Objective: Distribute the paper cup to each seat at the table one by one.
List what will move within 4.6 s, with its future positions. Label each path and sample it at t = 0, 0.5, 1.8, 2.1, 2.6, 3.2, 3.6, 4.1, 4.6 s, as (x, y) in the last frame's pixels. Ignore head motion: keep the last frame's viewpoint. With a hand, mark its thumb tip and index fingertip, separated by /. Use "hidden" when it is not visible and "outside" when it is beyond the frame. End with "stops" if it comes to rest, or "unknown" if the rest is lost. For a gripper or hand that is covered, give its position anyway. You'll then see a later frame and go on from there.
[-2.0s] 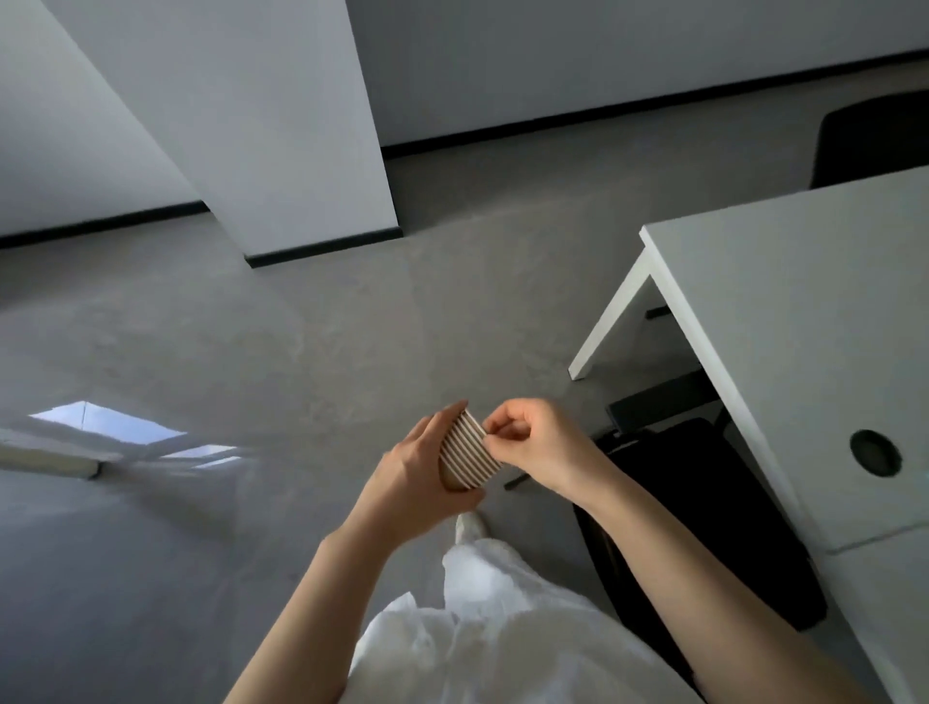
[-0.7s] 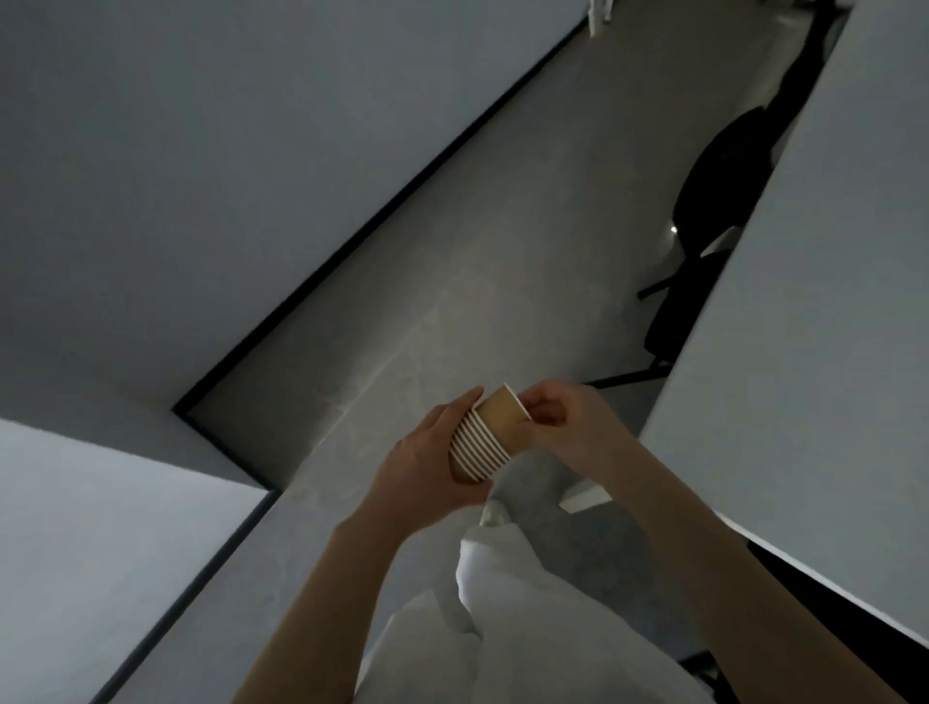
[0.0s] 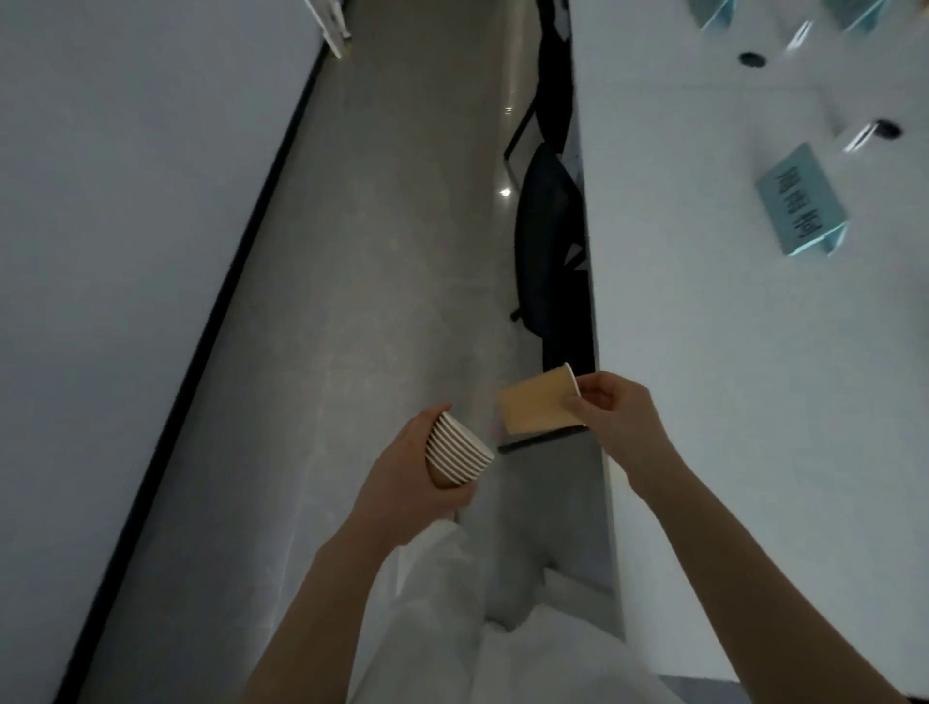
stack of brown paper cups: (456, 451) (477, 264) (474, 150) (421, 98) (430, 46) outside outside outside outside
brown paper cup: (540, 402) (625, 287) (677, 266) (677, 266) (677, 266) hidden hidden hidden hidden
brown paper cup: hidden hidden hidden hidden (456, 96) (521, 25) (565, 26) (609, 27) (617, 27)
left hand: (476, 483)/(446, 402) (486, 288)/(481, 228) (481, 168)/(483, 131) (426, 113)/(433, 80) (433, 52)/(446, 38) outside outside outside outside
right hand: (567, 399)/(567, 385) (630, 261)/(631, 263) (486, 145)/(480, 144) (431, 96)/(430, 94) (447, 41)/(449, 46) outside outside outside outside

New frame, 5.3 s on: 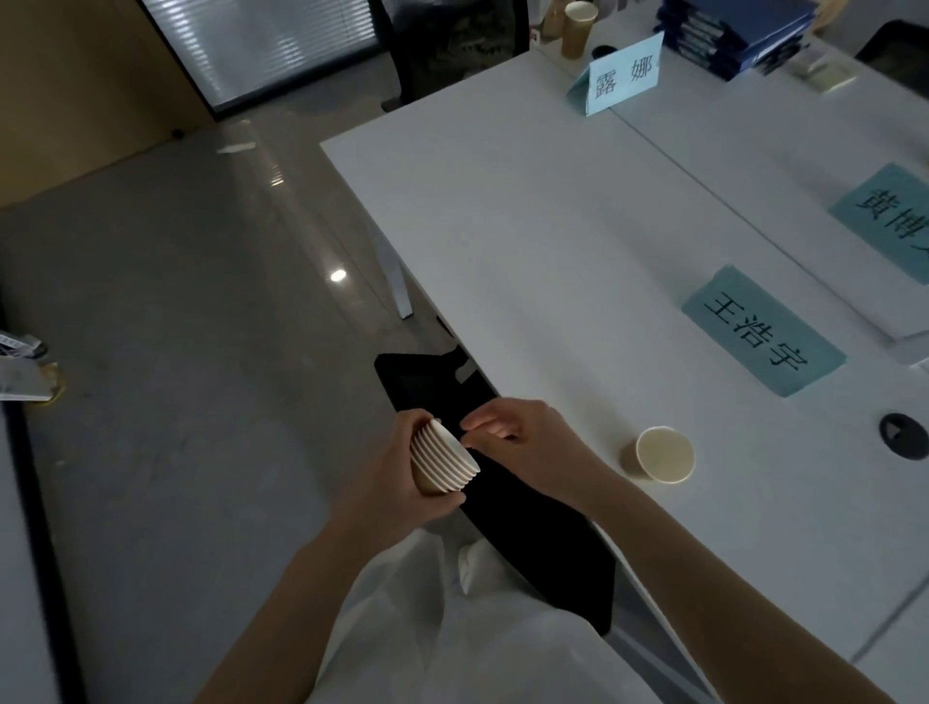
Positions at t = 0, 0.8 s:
stack of brown paper cups: (441, 459) (189, 280)
left hand: (463, 495)/(439, 424) (210, 306)/(203, 260)
right hand: (473, 437)/(461, 429) (194, 274)/(198, 272)

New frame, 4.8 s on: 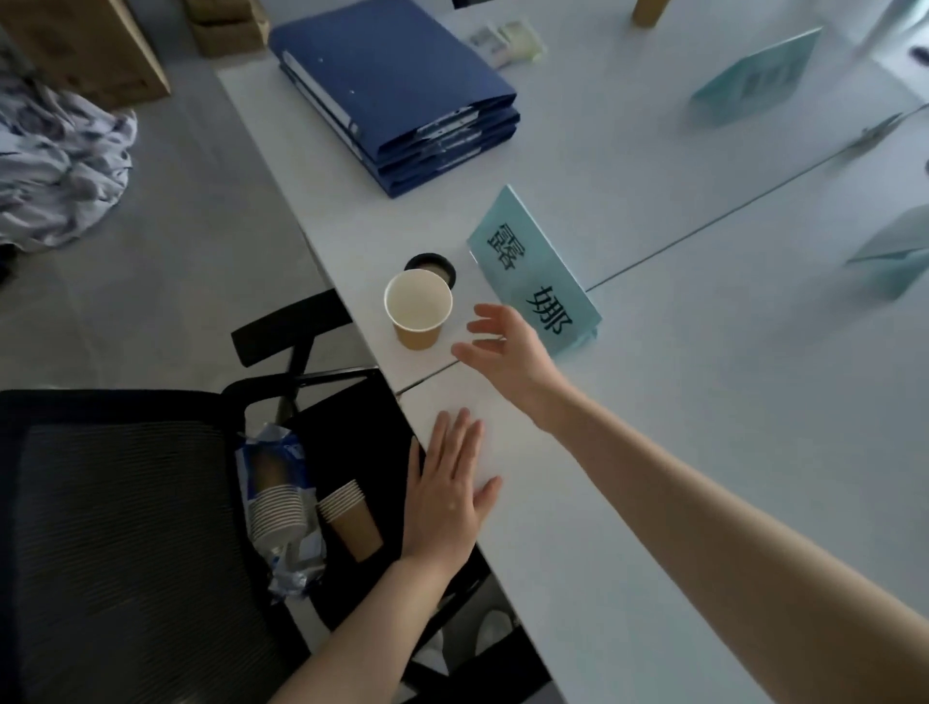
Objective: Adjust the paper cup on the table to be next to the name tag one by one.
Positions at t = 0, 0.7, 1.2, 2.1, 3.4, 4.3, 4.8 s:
brown paper cup: (418, 308) (488, 340) (612, 372) (640, 389) hidden hidden hidden
left hand: (494, 476)/(473, 425) (492, 477)/(474, 428) (572, 503)/(560, 444) (720, 661)/(703, 587) outside outside outside
right hand: (452, 347)/(476, 311) (471, 380)/(503, 329) (575, 391)/(616, 367) outside/(837, 663) outside outside outside

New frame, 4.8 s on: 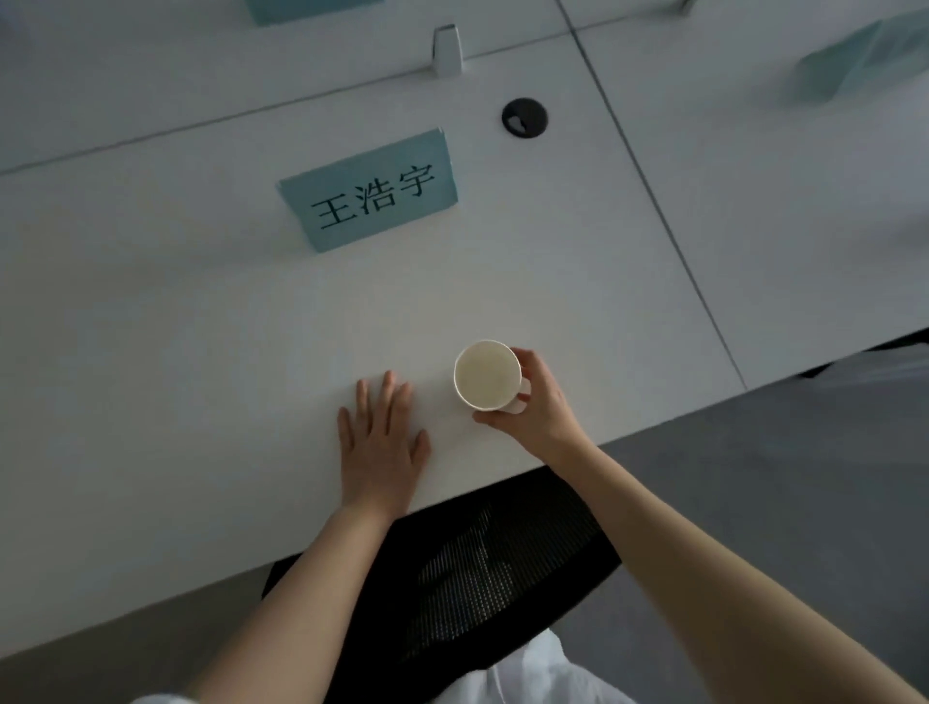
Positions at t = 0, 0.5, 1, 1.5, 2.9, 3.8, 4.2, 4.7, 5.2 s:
brown paper cup: (488, 377) (523, 212) (483, 154) (480, 155) hidden hidden hidden hidden hidden
left hand: (422, 434)/(401, 394) (426, 366)/(412, 322) (428, 365)/(410, 319) (429, 364)/(411, 325) outside outside outside outside outside
right hand: (473, 420)/(503, 359) (497, 237)/(534, 214) (461, 176)/(497, 154) (525, 252)/(548, 213) outside outside outside outside outside

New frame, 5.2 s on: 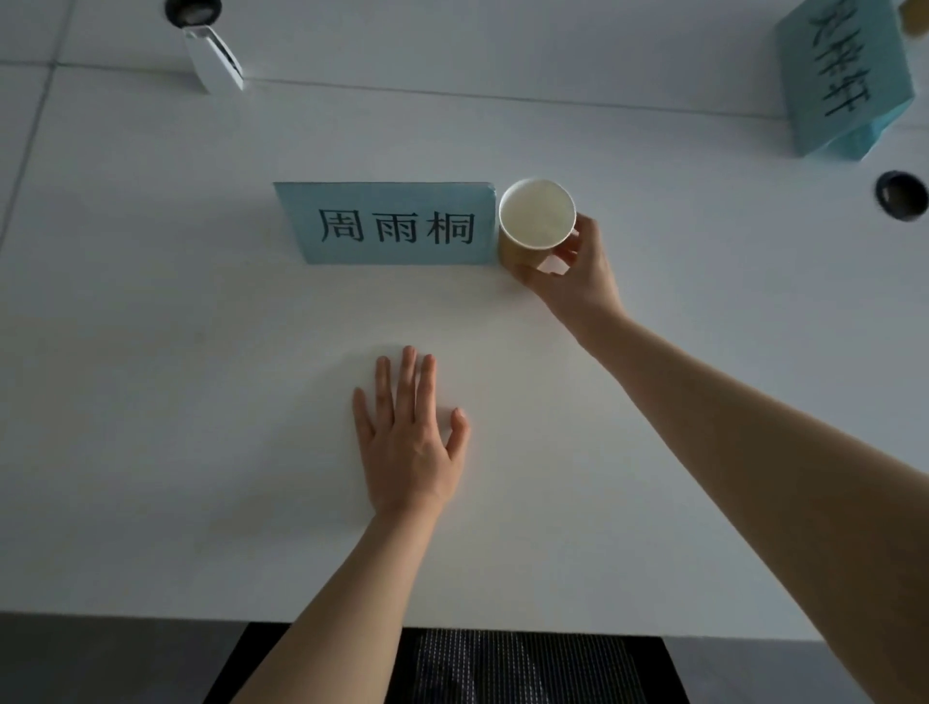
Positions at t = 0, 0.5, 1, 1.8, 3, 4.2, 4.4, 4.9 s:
left hand: (447, 409)/(421, 361) (458, 414)/(430, 370) (789, 691)/(754, 657) outside outside outside outside outside/(886, 93)
right hand: (511, 260)/(554, 220) (644, 459)/(644, 425) outside outside outside outside outside outside

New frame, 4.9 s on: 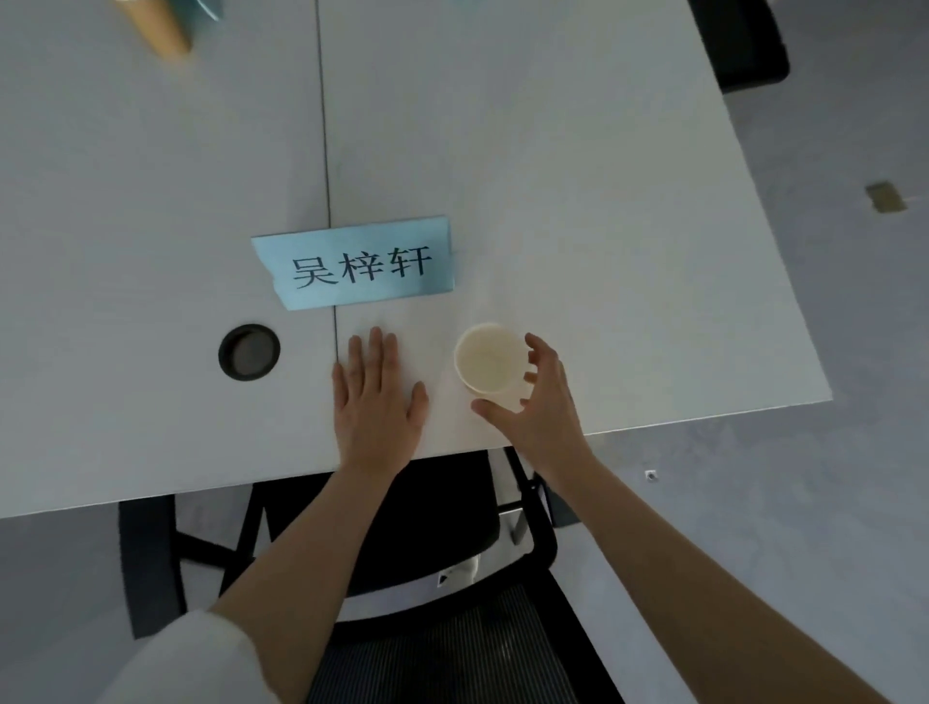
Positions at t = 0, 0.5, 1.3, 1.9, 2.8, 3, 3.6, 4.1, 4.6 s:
brown paper cup: (489, 360) (512, 256) (485, 243) (485, 243) (485, 243) (485, 243) (485, 243) hidden hidden
left hand: (417, 385)/(382, 340) (417, 386)/(384, 340) (419, 385)/(389, 338) (712, 538)/(699, 512) (893, 272)/(880, 255) (879, 207)/(865, 200) (895, 24)/(871, 27) outside outside
right hand: (472, 405)/(527, 335) (474, 280)/(527, 247) (593, 354)/(613, 319) (912, 576)/(912, 538) outside outside outside outside outside

